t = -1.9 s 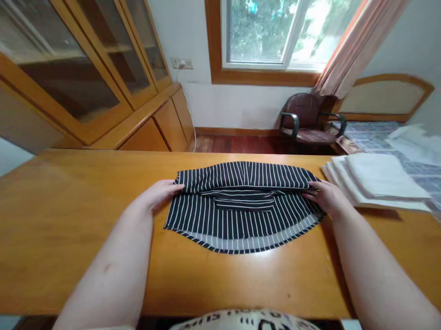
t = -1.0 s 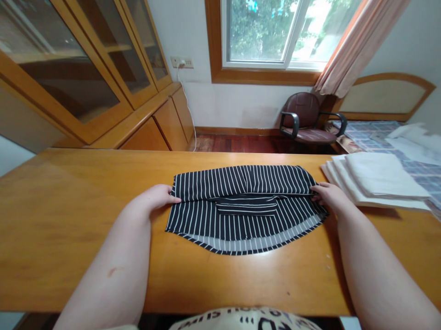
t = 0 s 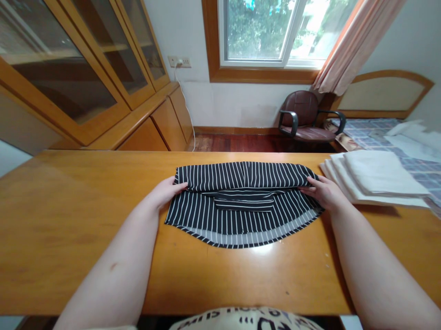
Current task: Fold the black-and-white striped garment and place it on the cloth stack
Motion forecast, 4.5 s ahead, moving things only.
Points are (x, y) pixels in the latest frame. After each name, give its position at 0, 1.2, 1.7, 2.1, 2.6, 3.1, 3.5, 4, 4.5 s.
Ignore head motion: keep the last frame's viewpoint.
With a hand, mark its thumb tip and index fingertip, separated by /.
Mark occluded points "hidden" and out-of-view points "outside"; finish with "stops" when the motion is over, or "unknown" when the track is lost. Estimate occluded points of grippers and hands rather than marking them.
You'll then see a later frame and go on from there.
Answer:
black-and-white striped garment: (245, 203) (244, 201) (245, 205) (248, 211) (245, 203) (244, 201) (242, 202) (245, 202) (247, 201)
left hand: (191, 184)/(187, 183) (181, 174)/(174, 164) (183, 189)/(190, 177) (171, 198)/(176, 197) (197, 191)/(196, 184) (188, 197)/(186, 196) (179, 219)/(184, 214) (182, 181)/(175, 186) (198, 190)/(192, 173)
right hand: (304, 178)/(307, 177) (306, 178)/(301, 176) (311, 183)/(309, 173) (327, 180)/(315, 171) (300, 183)/(300, 176) (315, 192)/(313, 189) (317, 204)/(312, 206) (304, 189)/(311, 196) (312, 176)/(313, 183)

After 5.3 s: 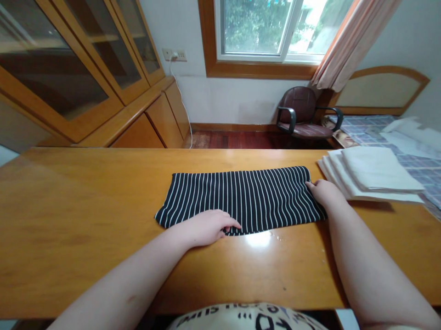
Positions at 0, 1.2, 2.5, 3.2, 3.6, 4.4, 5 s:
black-and-white striped garment: (243, 200) (241, 190) (240, 193) (244, 193) (240, 191) stops
right hand: (306, 181)/(311, 189) (275, 188)/(279, 175) (251, 179)/(254, 168) (208, 205)/(212, 186) (279, 182)/(286, 170) (279, 182)/(286, 171) (253, 193)/(263, 175)

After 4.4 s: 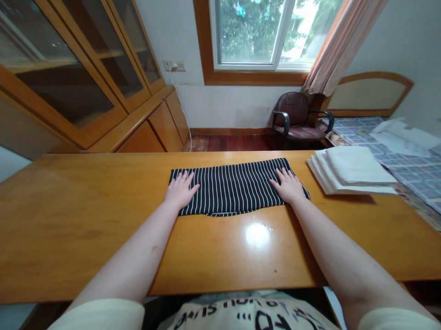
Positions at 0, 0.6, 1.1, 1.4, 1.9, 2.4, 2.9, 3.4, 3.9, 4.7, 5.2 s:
black-and-white striped garment: (236, 188) (235, 188) (238, 187) (238, 186) (253, 182) (265, 183) (260, 187) (256, 187) stops
left hand: (200, 184)/(194, 173) (170, 193)/(160, 193) (182, 194)/(179, 196) (181, 191)/(180, 190) (238, 166)/(236, 167) unknown
right hand: (271, 180)/(277, 170) (246, 189)/(256, 173) (222, 214)/(233, 192) (219, 218)/(227, 194) (222, 218)/(229, 198) (233, 212)/(229, 203) (253, 188)/(258, 191) (254, 175)/(258, 173) (254, 173)/(258, 172) (250, 167)/(248, 165) (246, 172)/(244, 167)

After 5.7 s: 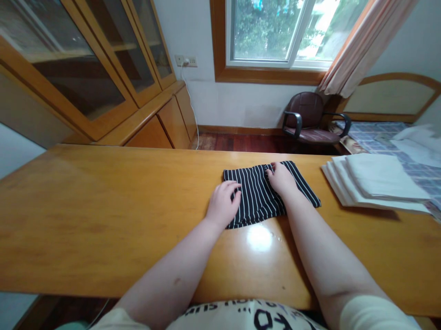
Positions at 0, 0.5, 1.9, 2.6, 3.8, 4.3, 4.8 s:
black-and-white striped garment: (266, 192) (263, 193) (253, 197) (251, 200) (249, 201) stops
left hand: (238, 192)/(240, 187) (230, 171)/(227, 175) (221, 195)/(215, 204) (216, 212)/(209, 212) (233, 208)/(231, 193) (238, 217)/(234, 191) (241, 215)/(235, 193)
right hand: (267, 170)/(269, 166) (262, 193)/(271, 190) (259, 188)/(265, 192) (259, 190)/(262, 193) (244, 200)/(240, 185) (246, 208)/(246, 187) (268, 252)/(257, 213)

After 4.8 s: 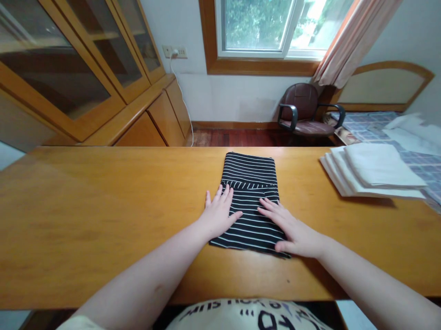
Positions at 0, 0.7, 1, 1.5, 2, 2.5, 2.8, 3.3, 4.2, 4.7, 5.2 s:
black-and-white striped garment: (249, 201) (250, 199) (254, 189) (256, 179) (253, 181) (246, 185) (244, 185) (246, 186) (244, 186) (240, 191) (241, 190)
left hand: (242, 212)/(234, 190) (221, 196)/(231, 191) (224, 214)/(234, 194) (225, 193)/(226, 197) (223, 191)/(222, 193) (215, 192)/(216, 193) (220, 188)/(217, 177) (244, 195)/(231, 171) (233, 171)/(218, 163) (221, 164)/(219, 165) (217, 175)/(222, 168)
right hand: (272, 249)/(259, 210) (282, 222)/(275, 224) (291, 191)/(286, 193) (287, 159)/(283, 164) (271, 165)/(273, 163) (262, 166)/(266, 168) (259, 168)/(265, 160) (249, 182)/(259, 168) (254, 181)/(262, 168) (248, 188)/(256, 171) (242, 194)/(248, 174)

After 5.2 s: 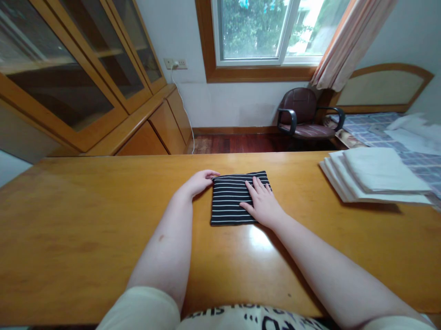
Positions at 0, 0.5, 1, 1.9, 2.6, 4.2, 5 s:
black-and-white striped garment: (240, 198) (240, 198) (241, 198) (243, 199) (243, 217) (424, 143) (395, 165)
left hand: (215, 183)/(221, 175) (211, 179)/(216, 176) (220, 174)/(218, 174) (230, 184)/(226, 174) (227, 200)/(225, 188) (210, 192)/(212, 189) (212, 194)/(214, 190)
right hand: (240, 202)/(246, 181) (240, 203)/(247, 182) (239, 207)/(238, 190) (259, 185)/(267, 176) (257, 195)/(259, 187) outside/(438, 149) outside

